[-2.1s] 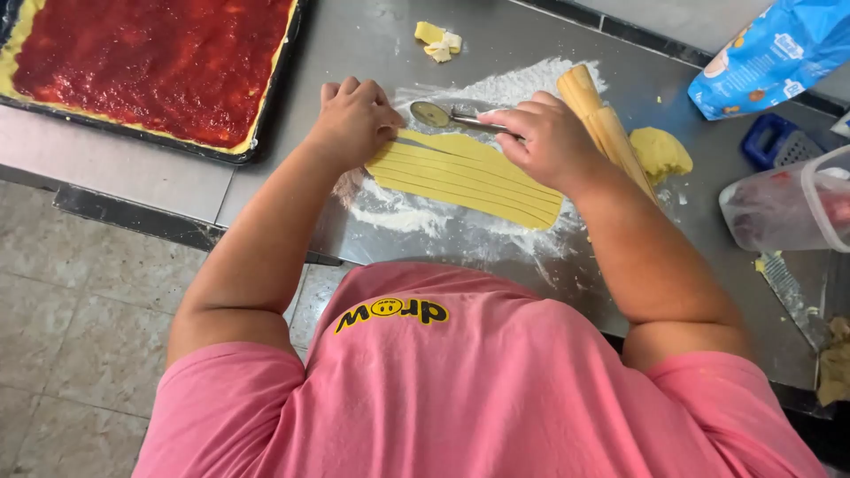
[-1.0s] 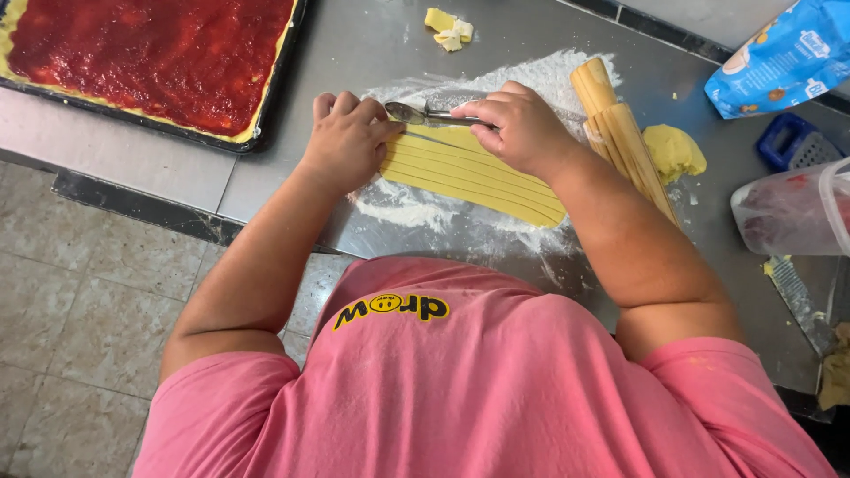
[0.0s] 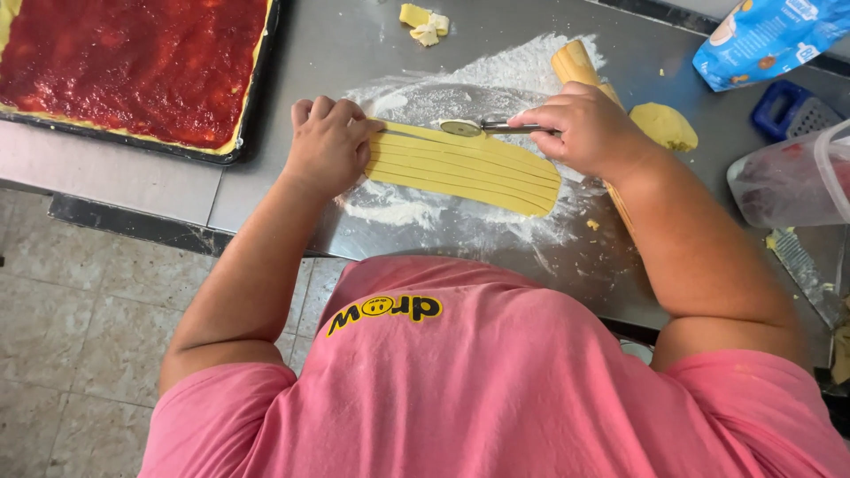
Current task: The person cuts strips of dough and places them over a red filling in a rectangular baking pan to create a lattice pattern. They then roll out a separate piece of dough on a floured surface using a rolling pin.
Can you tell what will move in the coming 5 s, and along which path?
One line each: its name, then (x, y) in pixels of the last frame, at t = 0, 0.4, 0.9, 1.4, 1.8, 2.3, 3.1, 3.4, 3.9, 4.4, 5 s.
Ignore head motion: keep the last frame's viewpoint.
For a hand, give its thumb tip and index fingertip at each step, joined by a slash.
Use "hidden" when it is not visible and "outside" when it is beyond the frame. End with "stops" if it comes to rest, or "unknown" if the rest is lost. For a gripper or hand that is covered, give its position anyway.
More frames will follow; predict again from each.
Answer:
metal wheel dough cutter: (489, 127) (528, 135) (575, 153) (632, 166) (630, 226) (620, 240) (607, 224) (607, 223) (605, 222) (607, 230) (596, 205)
black baking pan with dough and red filling: (126, 50) (126, 50) (126, 50) (126, 50) (126, 50) (126, 50) (126, 50) (126, 50) (111, 44) (145, 90) (168, 91)
thin uneven dough trimming: (475, 138) (475, 138) (475, 138) (475, 138) (546, 131) (551, 41) (371, 9) stops
left hand: (365, 139)/(381, 125) (362, 141)/(376, 125) (360, 138)/(372, 122) (456, 122)/(459, 104) (521, 126)/(511, 108) (530, 31)/(547, 31) (353, 121)/(348, 94) (226, 137)/(193, 113) (136, 137)/(128, 144) (171, 188)/(179, 203) (205, 194)/(163, 163)
right hand: (536, 130)/(513, 126) (576, 141)/(552, 134) (625, 158)/(600, 151) (690, 190)/(663, 171) (646, 264)/(649, 250) (625, 270)/(636, 259) (619, 259)/(614, 245) (619, 258)/(618, 241) (620, 261)/(634, 241) (626, 274)/(632, 249) (592, 201)/(587, 193)

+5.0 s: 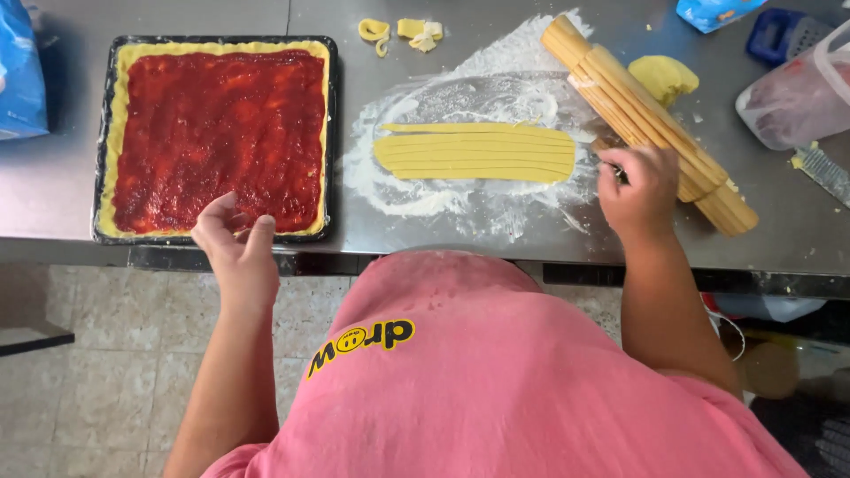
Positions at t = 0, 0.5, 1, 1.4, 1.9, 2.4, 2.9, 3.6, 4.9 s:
metal wheel dough cutter: (611, 165) hidden hidden hidden (560, 157) stops
narrow yellow dough strip: (465, 127) (465, 127) (465, 127) (465, 127) (473, 137) (478, 135) (478, 131) (374, 139) (423, 122)
left hand: (267, 221)/(231, 201) (313, 213)/(303, 193) (377, 162)/(373, 142) (410, 142)/(410, 126) (422, 157)/(410, 137) (425, 133)/(425, 130) (431, 110)/(440, 103) (300, 166)/(300, 151) (402, 137)/(394, 123)
right hand: (606, 164)/(600, 157) (516, 136)/(513, 129) (540, 100)/(541, 85) (528, 135)/(533, 131) (518, 147)/(532, 135) (524, 141)/(530, 135) (522, 122)/(511, 115) (407, 78)/(403, 79) (435, 113)/(439, 106)

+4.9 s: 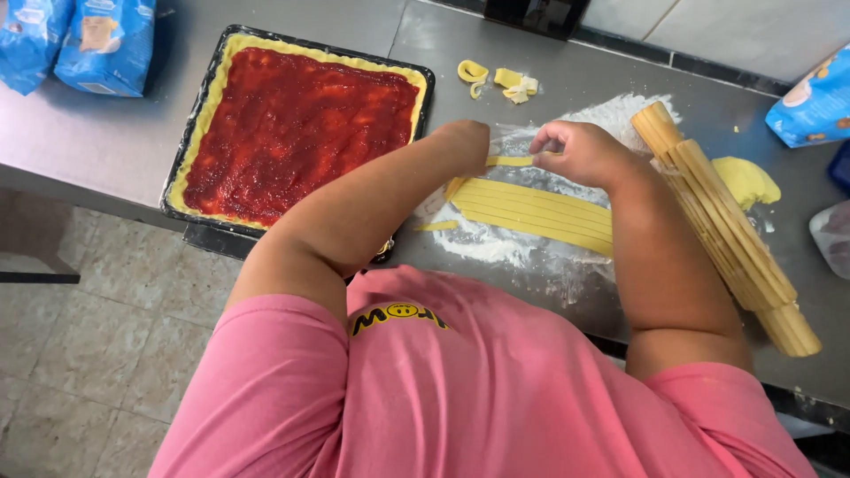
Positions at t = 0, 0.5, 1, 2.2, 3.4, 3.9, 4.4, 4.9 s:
narrow yellow dough strip: (509, 161) (507, 162) (493, 169) (399, 117) (502, 117) (498, 100) stops
left hand: (481, 169)/(476, 153) (474, 181)/(468, 168) (474, 164)/(482, 151) (376, 128)/(390, 127) (504, 99)/(500, 94) (471, 178)/(472, 157) (473, 195)/(471, 167) (480, 189)/(478, 177)
right hand: (535, 161)/(537, 153) (528, 172)/(540, 162) (519, 169)/(522, 160) (399, 88)/(400, 86) (499, 74)/(481, 76) (562, 136)/(571, 126) (584, 219)/(593, 200) (581, 209)/(589, 205)

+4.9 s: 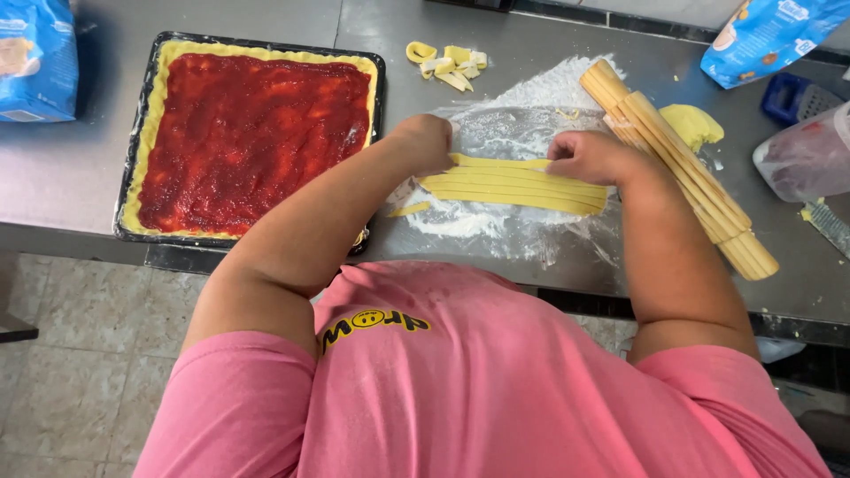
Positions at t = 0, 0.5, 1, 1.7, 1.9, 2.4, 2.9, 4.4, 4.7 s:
long yellow dough strip: (499, 163) (502, 161) (493, 154) (485, 154) (471, 146) (355, 121) (317, 134) stops
left hand: (447, 166)/(443, 155) (468, 149)/(471, 145) (455, 156)/(445, 152) (454, 156)/(447, 159) (449, 146)/(445, 150) (344, 141)/(346, 146) (313, 163)/(320, 163) (321, 206)/(330, 201) (321, 210)/(329, 200)
right hand: (547, 171)/(554, 167) (542, 151)/(532, 145) (531, 152)/(537, 152) (528, 150)/(529, 155) (514, 136)/(517, 140) (384, 93)/(393, 96) (334, 104)/(345, 106) (352, 55)/(334, 75) (341, 48)/(333, 68)

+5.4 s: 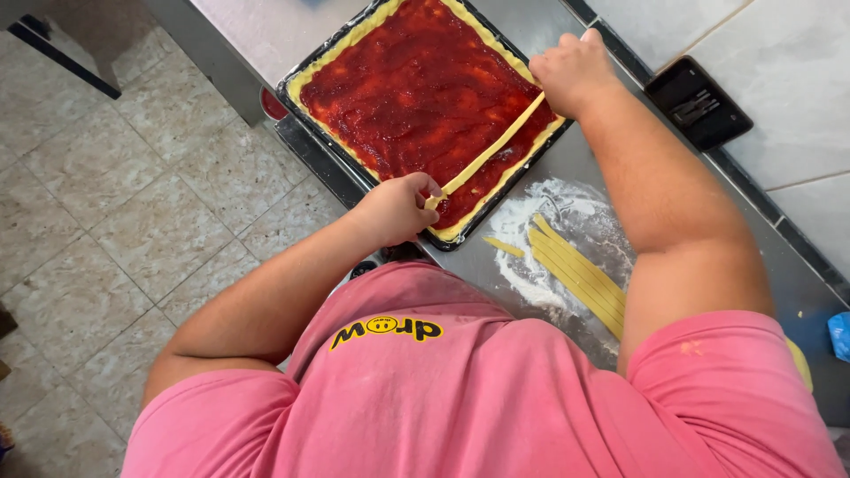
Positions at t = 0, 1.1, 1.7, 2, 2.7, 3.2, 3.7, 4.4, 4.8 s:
long yellow dough strip: (494, 149) (496, 150) (496, 151) (496, 151) (498, 152) (499, 153) (498, 155) (503, 148) (512, 171)
left hand: (436, 215)/(435, 200) (418, 221)/(428, 213) (428, 226)/(436, 218) (426, 222)/(431, 216) (442, 239)/(444, 204) (450, 242)/(458, 192) (451, 223)/(452, 178) (441, 219)/(446, 187) (436, 227)/(441, 198)
right hand: (569, 77)/(551, 84) (554, 99)/(548, 96) (560, 92)/(553, 95) (556, 93)/(559, 90) (560, 97)/(563, 93) (560, 97)/(564, 93) (558, 97)/(564, 93) (645, 92)/(641, 104) (678, 196)/(674, 192)

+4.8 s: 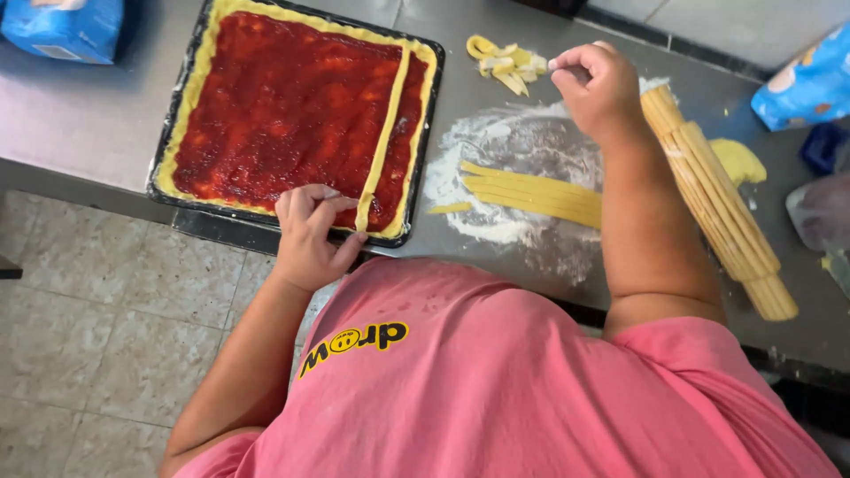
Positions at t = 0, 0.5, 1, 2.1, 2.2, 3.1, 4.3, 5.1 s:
long yellow dough strip: (538, 181) (538, 181) (545, 179) (543, 179) (540, 177) (513, 154) (372, 115) (365, 111)
left hand: (363, 231)/(352, 203) (464, 174)/(472, 152) (511, 189)/(509, 170) (522, 168)/(521, 167) (512, 168)/(507, 175) (480, 158)/(496, 154) (330, 174)/(339, 165) (331, 175)/(335, 165)
right hand: (559, 72)/(554, 70) (629, 211)/(632, 199) (612, 215)/(616, 198) (602, 202)/(616, 209) (596, 201)/(615, 203) (559, 142)/(557, 153) (359, 101)/(362, 91) (352, 93)/(355, 83)

